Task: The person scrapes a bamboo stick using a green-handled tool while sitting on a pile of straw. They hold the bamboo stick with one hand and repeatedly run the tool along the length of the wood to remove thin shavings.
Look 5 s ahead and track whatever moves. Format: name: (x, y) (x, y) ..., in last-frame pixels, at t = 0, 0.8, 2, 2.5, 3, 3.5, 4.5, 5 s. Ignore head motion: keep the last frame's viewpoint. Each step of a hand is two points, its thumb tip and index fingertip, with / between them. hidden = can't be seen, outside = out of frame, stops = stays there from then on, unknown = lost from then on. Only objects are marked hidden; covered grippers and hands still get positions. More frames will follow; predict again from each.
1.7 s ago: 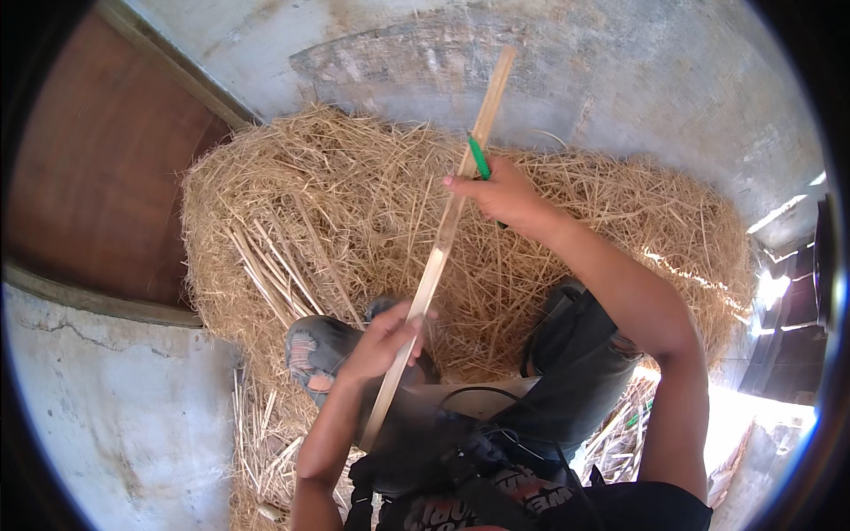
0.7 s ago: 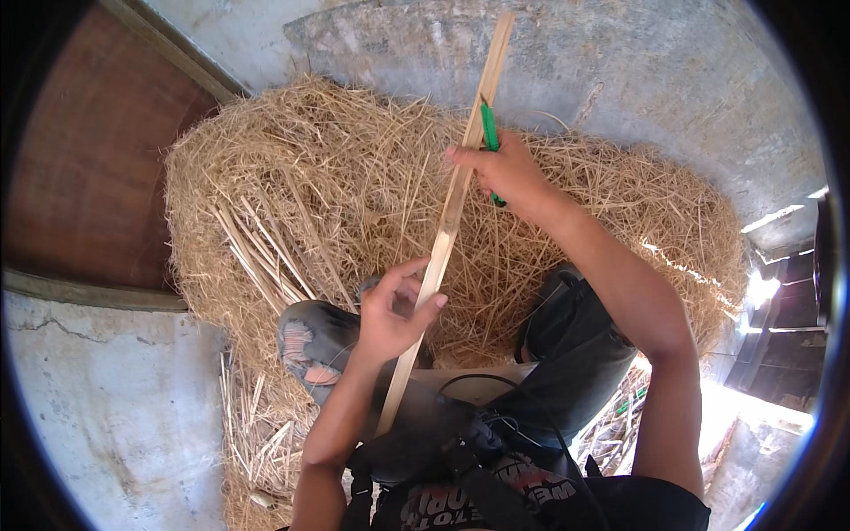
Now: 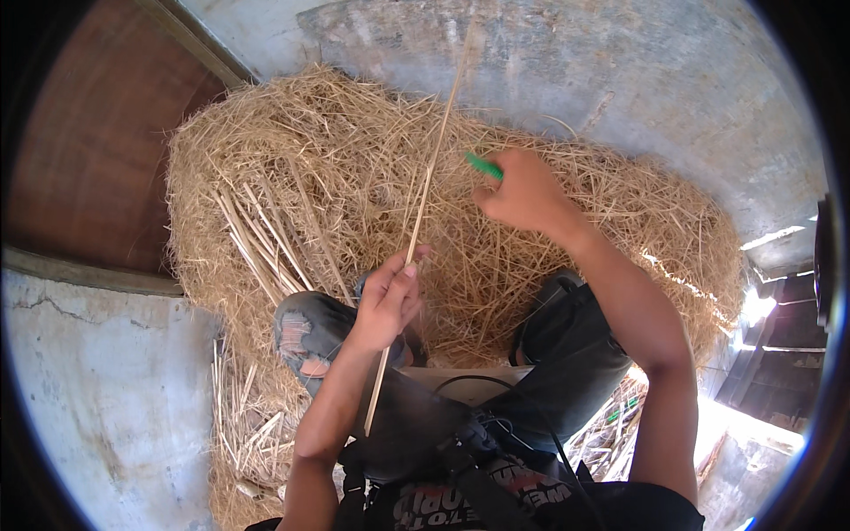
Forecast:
long flat bamboo strip: (418, 223) (400, 250) (413, 237) (403, 254) (444, 241) (394, 238) (302, 225) (166, 227)
green-handled utility knife: (491, 170) (432, 187) (443, 230) (436, 201) (537, 106) (467, 176) (576, 101) (503, 141)
left hand: (412, 266)/(428, 252) (399, 272)/(411, 253) (398, 288)/(419, 271) (401, 294)/(408, 271) (409, 340)/(410, 302) (375, 340)/(379, 304) (301, 365)/(295, 337) (180, 188)/(213, 160)
right hand: (482, 194)/(497, 195) (449, 193)/(455, 198) (467, 245)/(470, 240) (452, 201)/(459, 204) (546, 119)/(546, 121) (480, 187)/(480, 186) (568, 118)/(574, 120) (463, 157)/(487, 158)

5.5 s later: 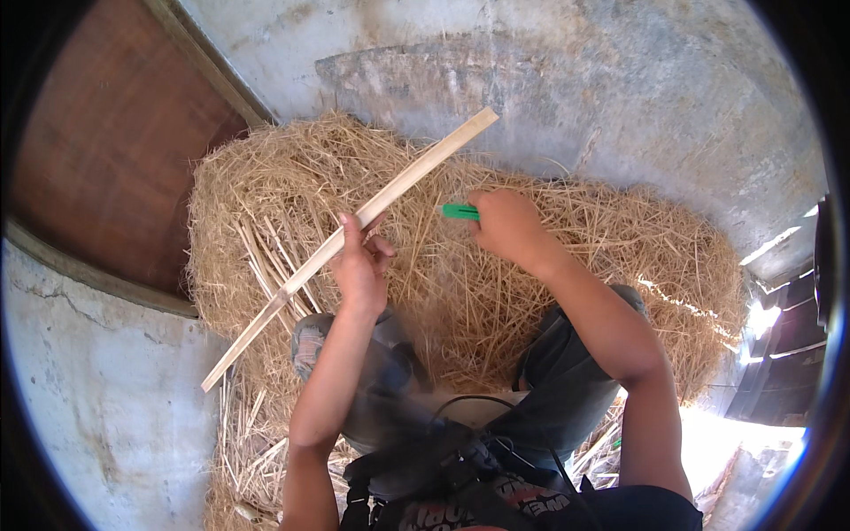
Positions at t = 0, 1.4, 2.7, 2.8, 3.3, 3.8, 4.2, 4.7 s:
long flat bamboo strip: (335, 243) (319, 253) (394, 269) (400, 271) (397, 282) (401, 289) (421, 311) (337, 266)
green-handled utility knife: (467, 212) (472, 207) (449, 236) (428, 261) (422, 240) (458, 186) (530, 152) (463, 169)
left hand: (342, 213)/(366, 214) (331, 227)/(355, 223) (394, 315)/(389, 284) (400, 313)/(392, 280) (397, 319)/(388, 291) (389, 341)/(386, 310) (363, 406)/(371, 381) (331, 327)/(346, 320)
right hand: (482, 225)/(483, 219) (458, 222)/(464, 219) (452, 250)/(465, 252) (443, 269)/(453, 269) (434, 239)/(443, 244) (478, 183)/(482, 189) (540, 161)/(547, 169) (471, 184)/(481, 190)

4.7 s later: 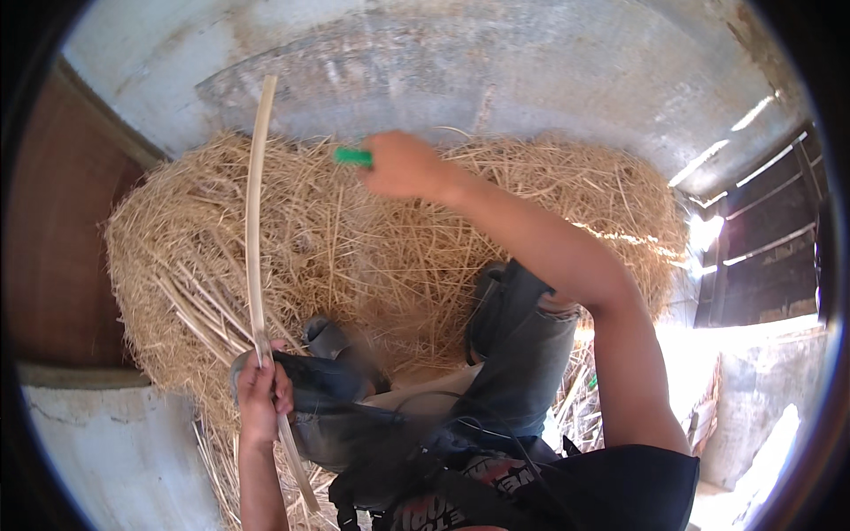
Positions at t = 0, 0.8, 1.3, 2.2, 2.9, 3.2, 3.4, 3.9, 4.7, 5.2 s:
long flat bamboo strip: (255, 292) (316, 281) (311, 283) (356, 279) (336, 270) (323, 276) (322, 278) (326, 277) (323, 287) (340, 283)
green-handled utility knife: (360, 158) (332, 260) (326, 263) (520, 108) (373, 152) (338, 181) (339, 186) (351, 190) (346, 260) (485, 105)
left hand: (266, 357)/(280, 345) (317, 306)/(320, 291) (315, 313)/(312, 291) (333, 356)/(334, 323) (330, 325)/(328, 295) (321, 321)/(318, 294) (318, 321)/(317, 295) (317, 326)/(315, 296) (338, 310)/(321, 271) (335, 358)/(331, 317)
right hand: (371, 172)/(382, 175) (361, 277)/(366, 270) (355, 274)/(360, 271) (514, 120)/(524, 129) (381, 172)/(391, 174) (353, 201)/(362, 199) (352, 209)/(362, 207) (355, 204)/(366, 199) (368, 254)/(374, 252) (467, 121)/(486, 123)

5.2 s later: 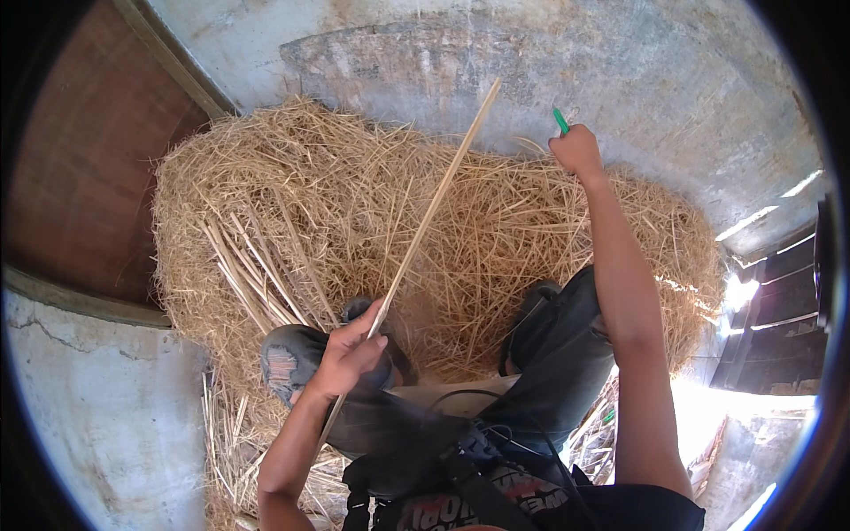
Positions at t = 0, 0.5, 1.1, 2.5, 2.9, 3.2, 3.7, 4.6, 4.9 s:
long flat bamboo strip: (402, 269) (428, 269) (401, 268) (417, 278) (434, 275) (386, 280) (385, 283) (443, 290) (393, 283)
green-handled utility knife: (563, 125) (502, 138) (436, 240) (504, 132) (572, 119) (498, 162) (413, 289) (567, 125) (526, 140)
left hand: (382, 344)/(386, 302) (406, 323)/(418, 298) (400, 291)/(400, 266) (404, 317)/(411, 287) (403, 347)/(407, 313) (387, 306)/(397, 285) (386, 300)/(396, 276) (395, 361)/(406, 325) (386, 334)/(381, 293)
right hand: (545, 136)/(561, 142) (469, 142)/(485, 163) (444, 250)/(459, 252) (502, 152)/(513, 154) (562, 131)/(570, 139) (494, 181)/(502, 188) (428, 299)/(437, 293) (554, 142)/(565, 148) (518, 151)/(532, 157)

